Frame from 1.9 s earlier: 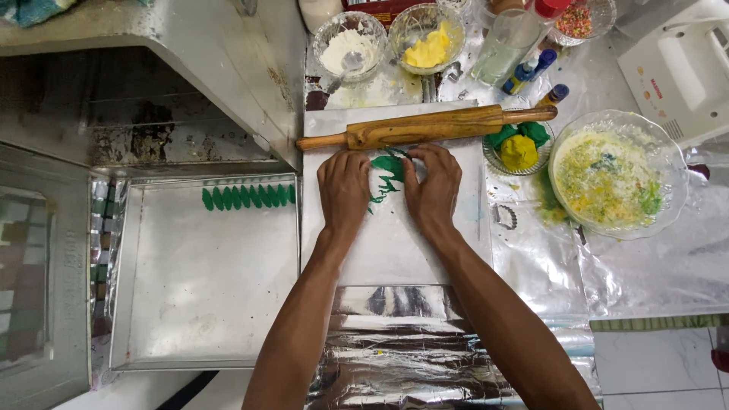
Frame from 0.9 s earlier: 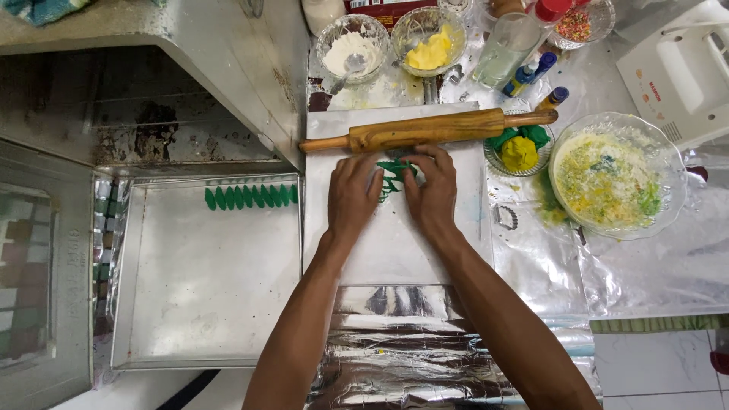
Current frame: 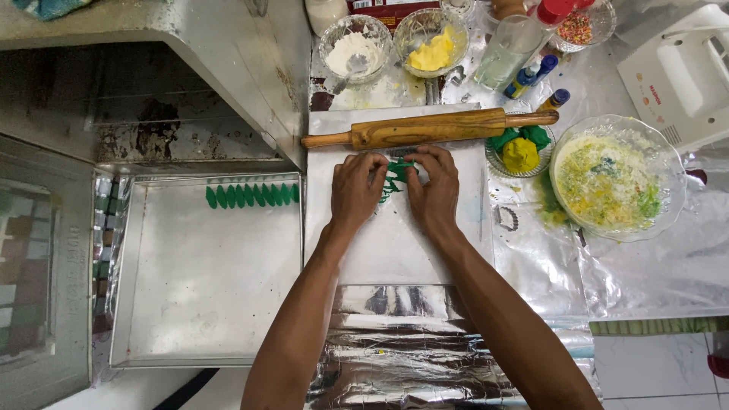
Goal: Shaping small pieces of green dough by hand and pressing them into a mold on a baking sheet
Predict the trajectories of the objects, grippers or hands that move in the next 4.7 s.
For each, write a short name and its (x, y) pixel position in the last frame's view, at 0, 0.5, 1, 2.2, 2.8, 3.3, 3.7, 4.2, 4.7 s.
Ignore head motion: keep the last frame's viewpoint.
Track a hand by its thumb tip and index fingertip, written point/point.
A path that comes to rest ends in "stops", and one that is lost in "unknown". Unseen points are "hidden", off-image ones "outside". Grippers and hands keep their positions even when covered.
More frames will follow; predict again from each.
leaf-shaped green dough piece: (392, 166) (379, 157) (349, 172) (291, 211) stops
left hand: (386, 168)/(384, 164) (372, 160)/(367, 149) (347, 174)/(336, 150) (288, 219)/(288, 200) (288, 217)/(277, 190) (295, 218)/(292, 201) (294, 228)/(295, 215) (297, 222)/(296, 213) (361, 204)/(362, 192)
right hand: (410, 169)/(408, 159) (410, 168)/(408, 159) (410, 168)/(407, 158) (411, 170)/(407, 160) (410, 170)/(406, 160) (410, 168)/(406, 159) (410, 168)/(406, 160) (395, 172)/(400, 163) (414, 160)/(414, 158)

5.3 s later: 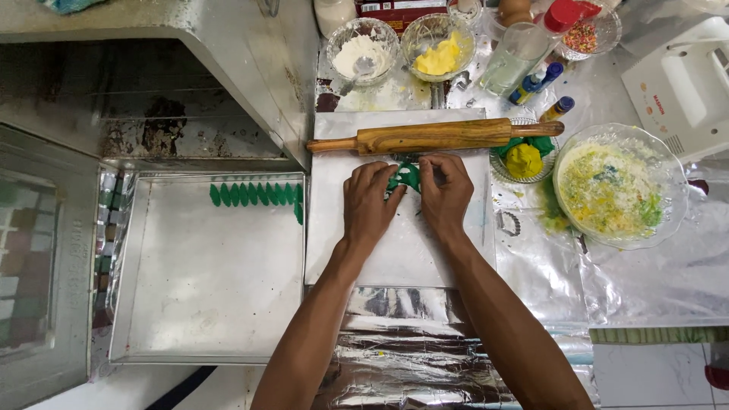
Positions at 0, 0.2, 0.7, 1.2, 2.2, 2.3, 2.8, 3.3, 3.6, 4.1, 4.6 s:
fluted metal leaf cutter: (407, 157) (407, 157) (401, 160) (401, 161) (415, 167) (416, 166) (418, 162) (420, 159) stops
left hand: (404, 190)/(396, 168) (398, 186)/(394, 175) (385, 176)/(383, 171) (390, 184)/(391, 173) (396, 186)/(396, 173) (396, 186)/(396, 172) (395, 185)/(392, 169) (390, 182)/(391, 174) (378, 178)/(378, 171) (391, 189)/(405, 171) (386, 188)/(393, 176)
right hand: (423, 161)/(424, 158) (423, 161)/(424, 158) (428, 166)/(426, 157) (425, 172)/(419, 154) (423, 178)/(427, 166) (422, 184)/(425, 171) (416, 191)/(419, 182) (404, 193)/(412, 170) (409, 188)/(418, 170) (408, 194)/(408, 188) (394, 199)/(398, 173)

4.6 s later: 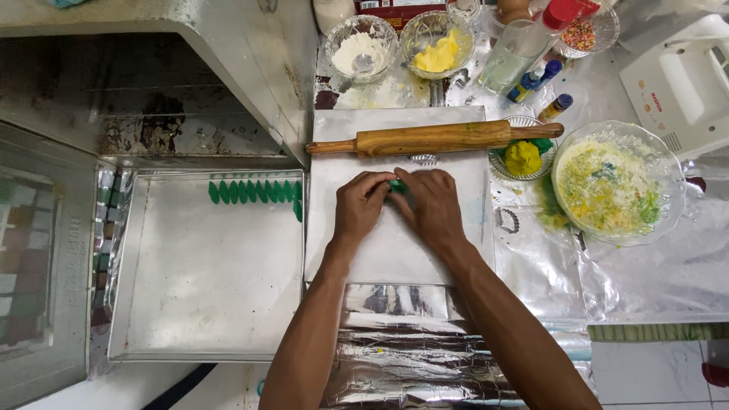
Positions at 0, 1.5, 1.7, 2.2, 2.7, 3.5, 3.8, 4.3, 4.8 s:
green dough scraps: (398, 186) (405, 180) (409, 179) (357, 172) (352, 175) (346, 179) (354, 181) hidden hidden
left hand: (386, 185)/(393, 174) (398, 189)/(401, 175) (407, 204)/(406, 168) (357, 172)/(364, 166) (338, 169)/(358, 182) (332, 169)/(358, 163) (347, 166)/(362, 154) (355, 166)/(363, 153) (318, 166)/(336, 190)
right hand: (394, 197)/(398, 170) (409, 189)/(407, 178) (411, 187)/(409, 179) (403, 196)/(398, 180) (378, 218)/(378, 210) (382, 209)/(381, 203) (380, 191)/(380, 184) (364, 179)/(365, 167) (355, 220)/(356, 210)

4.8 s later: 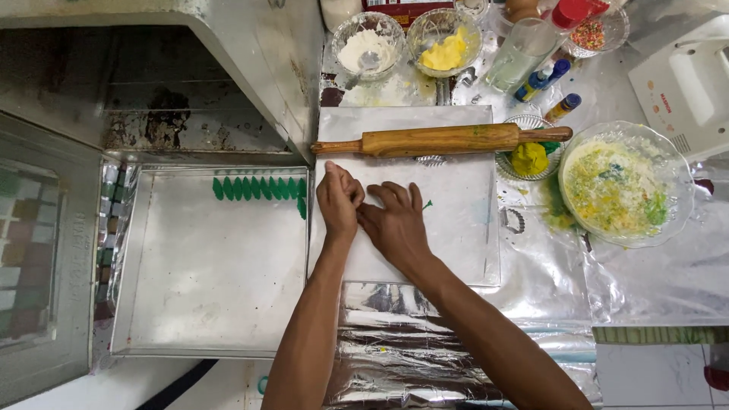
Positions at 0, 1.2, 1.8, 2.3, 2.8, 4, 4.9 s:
green dough scraps: hidden hidden hidden hidden (332, 177) (404, 191) (423, 192)
left hand: (324, 164)/(342, 188) (302, 158)/(319, 188) (303, 157)/(320, 187) (305, 158)/(321, 187) (322, 158)/(335, 174) (378, 169)/(414, 174) (411, 190)/(412, 162)
right hand: (361, 219)/(362, 209) (424, 205)/(426, 200) (423, 205)/(427, 204) (402, 206)/(403, 201) (403, 211)/(404, 209) (411, 202)/(409, 182) (434, 194)/(421, 191)

